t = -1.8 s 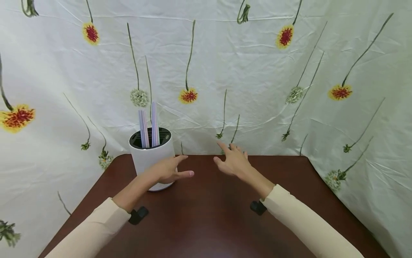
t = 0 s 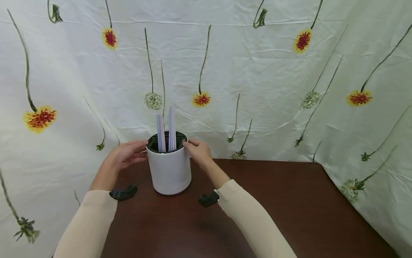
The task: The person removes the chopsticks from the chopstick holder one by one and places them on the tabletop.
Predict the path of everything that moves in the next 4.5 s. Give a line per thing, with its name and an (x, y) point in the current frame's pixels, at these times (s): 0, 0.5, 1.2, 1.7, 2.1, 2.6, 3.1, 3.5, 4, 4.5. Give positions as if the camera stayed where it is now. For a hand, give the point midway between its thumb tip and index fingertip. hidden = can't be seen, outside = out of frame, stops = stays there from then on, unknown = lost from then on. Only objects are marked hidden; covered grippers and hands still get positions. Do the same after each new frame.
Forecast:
white cylindrical chopstick holder: (170, 166) (192, 171) (225, 174) stops
left hand: (141, 141) (164, 145) (198, 148) (202, 145) (205, 141) stops
right hand: (178, 140) (201, 145) (236, 148) (240, 149) (239, 150) (238, 150) (237, 136) (231, 138) stops

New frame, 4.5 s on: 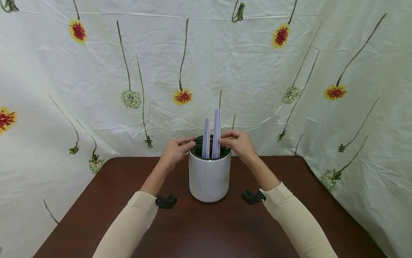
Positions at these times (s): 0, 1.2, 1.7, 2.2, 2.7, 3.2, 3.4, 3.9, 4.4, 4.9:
pale green chopstick: (219, 136) (236, 112) (273, 125) (302, 162) (316, 188) (317, 195) (316, 198) (316, 200) stops
right hand: (211, 138) (232, 99) (266, 115) (293, 151) (305, 177) (305, 187) (305, 189) (303, 192) (303, 192) (302, 185)

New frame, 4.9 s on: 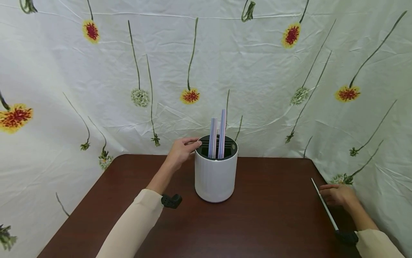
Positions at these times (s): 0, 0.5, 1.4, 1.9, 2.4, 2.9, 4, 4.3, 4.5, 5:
pink chopstick: hidden hidden hidden hidden (220, 142) (225, 138) (296, 144) (311, 164) (315, 177) (317, 196)
right hand: (311, 188) (276, 147) (218, 132) (215, 136) (214, 137) (220, 124) (289, 129) (298, 149) (300, 162) (303, 181)

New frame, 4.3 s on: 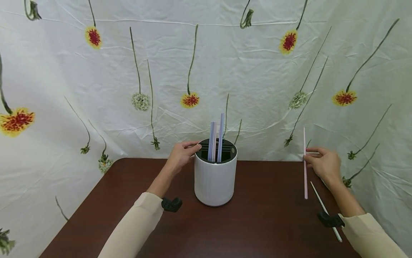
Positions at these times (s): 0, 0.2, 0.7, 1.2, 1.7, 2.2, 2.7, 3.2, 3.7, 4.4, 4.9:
pink chopstick: (305, 163) (311, 176) (315, 197) (315, 203) (315, 205) (317, 206) (318, 207) (318, 207) (310, 206) stops
right hand: (296, 152) (299, 165) (302, 184) (303, 192) (302, 193) (304, 194) (305, 195) (305, 196) (290, 169) (227, 138) (215, 139)

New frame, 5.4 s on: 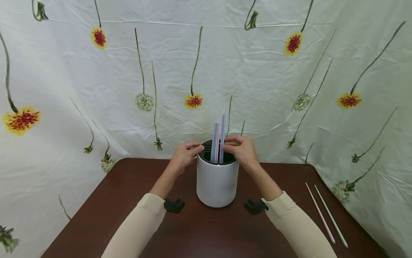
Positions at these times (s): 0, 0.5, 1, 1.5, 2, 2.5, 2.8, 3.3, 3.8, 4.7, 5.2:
light blue chopstick: (223, 139) (222, 139) (237, 123) (267, 122) (295, 157) (309, 187) (311, 197) (313, 205) (313, 207) stops
right hand: (214, 143) (214, 143) (229, 120) (261, 119) (287, 147) (299, 175) (301, 185) (300, 193) (301, 196) (301, 198) (295, 183)

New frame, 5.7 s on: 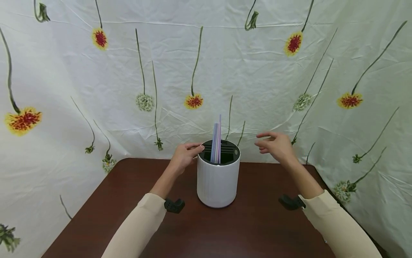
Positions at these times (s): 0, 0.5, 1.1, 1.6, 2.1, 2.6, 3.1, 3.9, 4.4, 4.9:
lavender chopstick: (220, 138) (220, 138) (220, 139) (227, 131) (269, 110) (304, 152) (309, 185) (309, 207) (309, 210) (309, 211)
right hand: (248, 139) (216, 135) (211, 141) (218, 130) (262, 101) (295, 140) (297, 172) (295, 194) (296, 197) (296, 198)

